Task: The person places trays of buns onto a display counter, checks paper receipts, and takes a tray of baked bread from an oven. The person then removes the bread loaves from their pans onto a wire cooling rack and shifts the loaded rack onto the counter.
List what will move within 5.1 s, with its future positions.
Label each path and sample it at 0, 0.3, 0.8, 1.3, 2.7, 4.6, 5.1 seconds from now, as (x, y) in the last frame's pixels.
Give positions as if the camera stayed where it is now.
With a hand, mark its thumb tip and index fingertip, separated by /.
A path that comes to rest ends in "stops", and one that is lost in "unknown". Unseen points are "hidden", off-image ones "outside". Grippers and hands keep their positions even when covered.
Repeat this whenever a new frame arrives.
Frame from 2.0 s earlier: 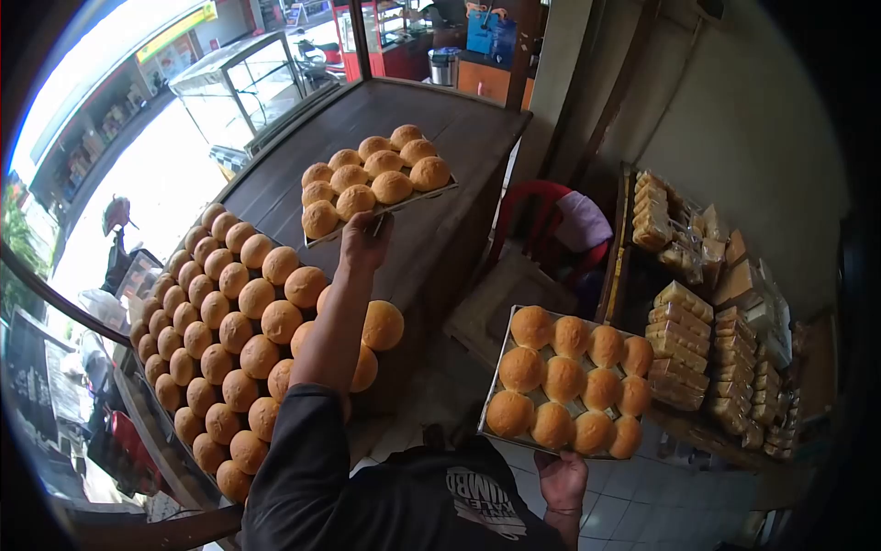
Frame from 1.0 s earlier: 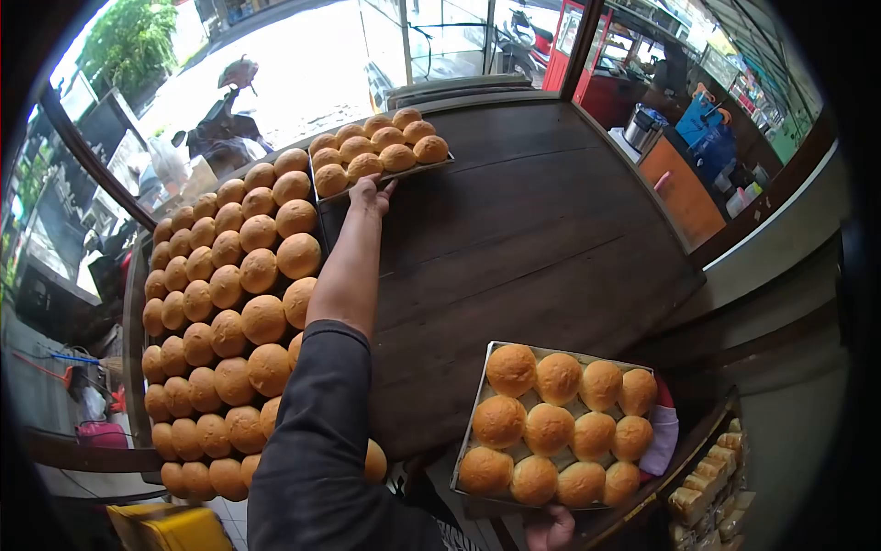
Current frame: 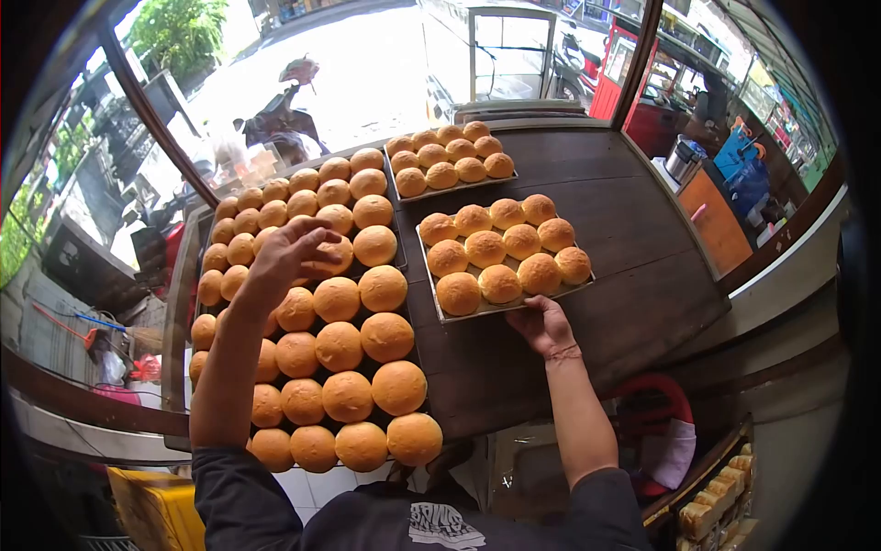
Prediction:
small tray of twelve buns: (502, 253) (477, 237) (463, 236) (202, 450) hidden hidden hidden
left hand: (321, 230)/(332, 226) (236, 370)/(245, 361) (296, 489)/(309, 470) (223, 549)/(228, 537) (128, 404)/(130, 406) (95, 439)/(99, 440) (102, 480)/(106, 483)
right hand: (530, 303)/(518, 290) (502, 283)/(494, 277) (509, 277)/(504, 276) (239, 489)/(238, 472) (34, 382)/(31, 384) (28, 358)/(26, 360) unknown

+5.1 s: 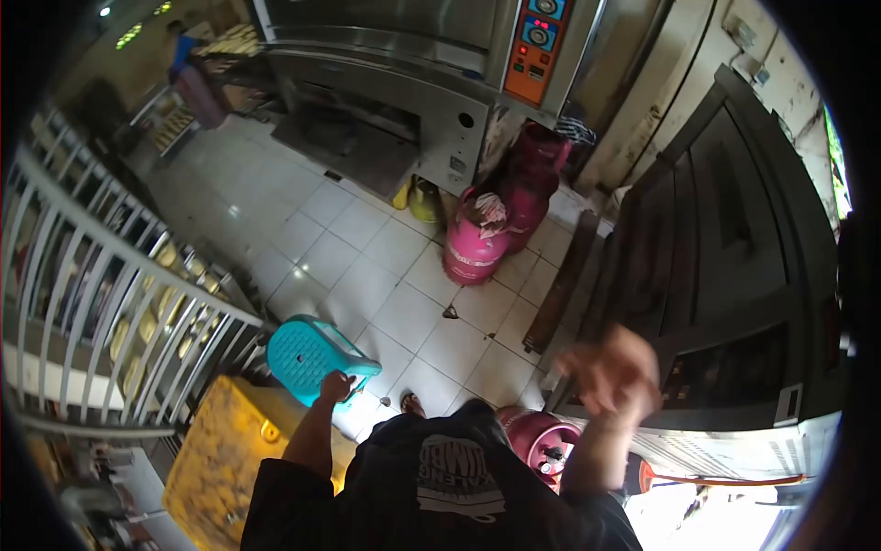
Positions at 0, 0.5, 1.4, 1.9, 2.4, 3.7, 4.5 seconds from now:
red checkered cloth: (487, 214) (488, 200) (433, 138) (389, 129) (330, 118) (365, 81) (368, 73)
left hand: (355, 380)/(346, 387) (369, 326)/(364, 334) (420, 142)/(423, 131) (365, 126)/(364, 126) (347, 88)/(349, 88) (344, 62)/(360, 54) (355, 50)/(367, 43)
right hand: (633, 384)/(603, 375) (484, 212)/(482, 214) (431, 133)/(431, 132) (413, 99)/(411, 99) (382, 88)/(374, 90) (363, 70)/(373, 58) (368, 73)/(369, 51)

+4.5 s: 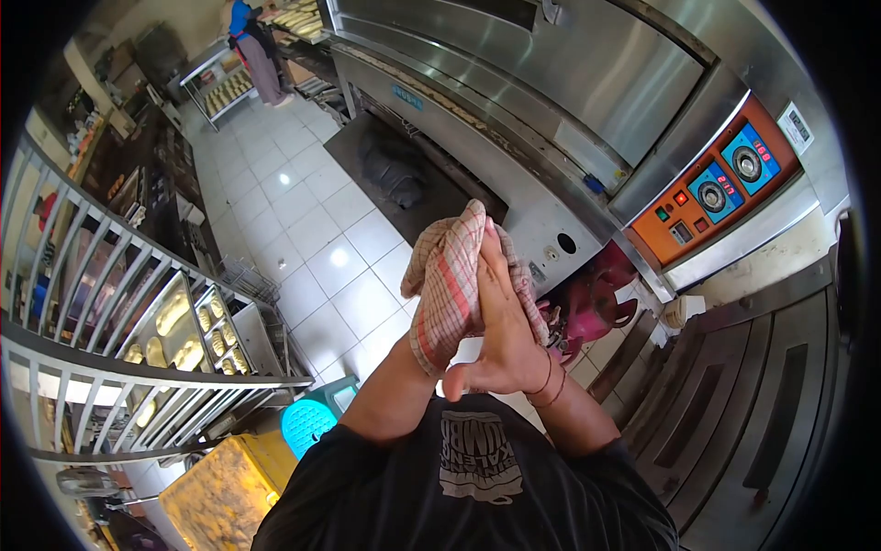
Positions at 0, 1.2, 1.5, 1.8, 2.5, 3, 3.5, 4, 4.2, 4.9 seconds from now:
red checkered cloth: (452, 287) (472, 286) (458, 253) (494, 281) (483, 313) (467, 299) (495, 314) (480, 300) (498, 297) (510, 323)
left hand: (433, 274)/(465, 194) (501, 251)/(492, 222) (502, 240)/(493, 218) (540, 260)/(537, 245) (547, 314)/(547, 316) (517, 316)/(508, 313) (559, 324)/(555, 336) (511, 317)/(491, 312) (537, 314)/(517, 309) (555, 333)/(552, 324)
right hand: (449, 405)/(464, 238) (569, 405)/(489, 246) (692, 273)/(583, 186) (634, 268)/(525, 208) (565, 313)/(583, 246) (546, 312)/(570, 253) (574, 306)/(597, 243) (549, 312)/(565, 266) (548, 312)/(551, 276) (595, 322)/(615, 247)

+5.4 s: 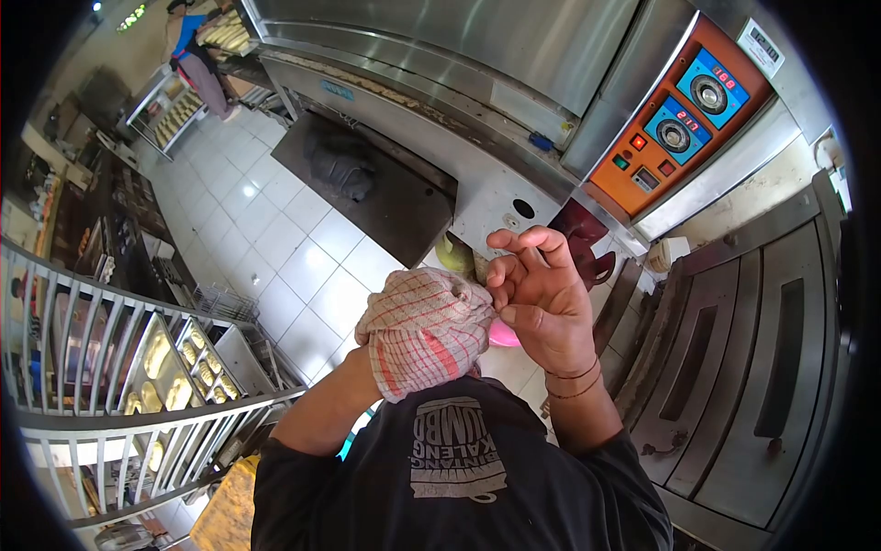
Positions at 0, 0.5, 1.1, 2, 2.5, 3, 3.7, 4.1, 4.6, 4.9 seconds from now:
red checkered cloth: (424, 328) (416, 320) (430, 306) (450, 257) (461, 280) (468, 240) (506, 335) (544, 318) (495, 297) hidden
left hand: (477, 334)/(472, 315) (454, 333)/(445, 318) (478, 305)/(476, 300) (465, 221)/(453, 221) (501, 307)/(493, 299) (440, 220)/(479, 218) (459, 288)/(459, 290) (391, 398)/(382, 407) (359, 400)/(358, 410) (305, 371)/(306, 383)
right hand: (503, 320)/(527, 234) (496, 322)/(506, 249) (495, 286)/(511, 229) (482, 328)/(465, 309) (479, 254)/(462, 260) (486, 263)/(466, 268) (504, 317)/(496, 306) (537, 303)/(540, 312) (466, 317)/(475, 311) (410, 296)/(421, 294)

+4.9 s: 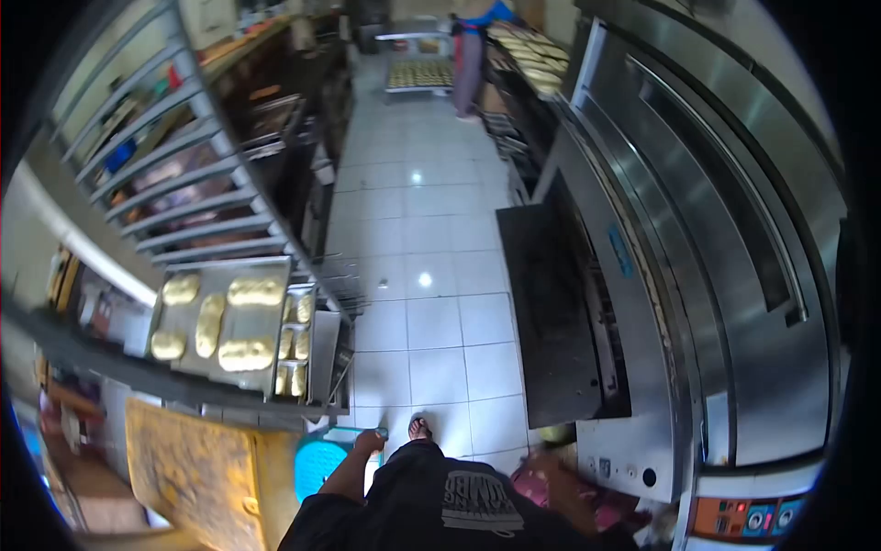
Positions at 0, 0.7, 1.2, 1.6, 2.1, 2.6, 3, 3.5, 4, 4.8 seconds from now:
large stained baking sheet: (273, 120) (273, 120) (273, 120) (273, 120) (262, 114) (264, 117) (270, 109) (295, 135) (285, 180) (326, 193)
left hand: (386, 441)/(376, 447) (378, 290)/(377, 296) (346, 199)/(345, 207) (324, 176)/(323, 183) (274, 146)/(274, 149) (214, 150)/(216, 153) (228, 133)/(227, 135) (295, 109)/(292, 111) (344, 119)/(345, 122) (348, 139)/(350, 140)
right hand: (520, 458)/(526, 460) (516, 310)/(522, 317) (405, 148)/(408, 152) (298, 104)/(303, 107) (300, 104)/(306, 109) (298, 102)/(301, 113) (296, 113)/(294, 127) (249, 152)/(247, 161) (241, 161)/(245, 167) (317, 192)/(315, 198)

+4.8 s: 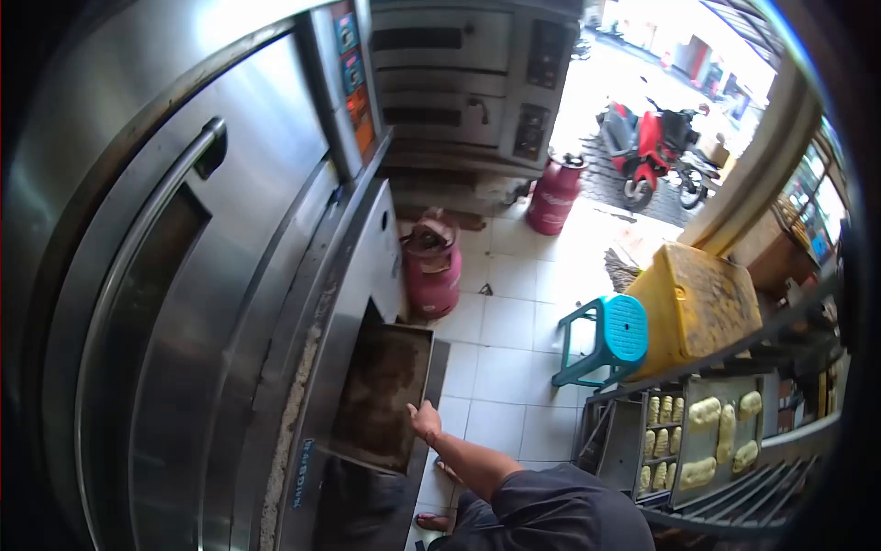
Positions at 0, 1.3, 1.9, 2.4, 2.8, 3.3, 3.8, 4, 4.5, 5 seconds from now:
left hand: (389, 548)/(389, 548) outside outside unknown
right hand: (401, 404)/(413, 409) outside outside unknown

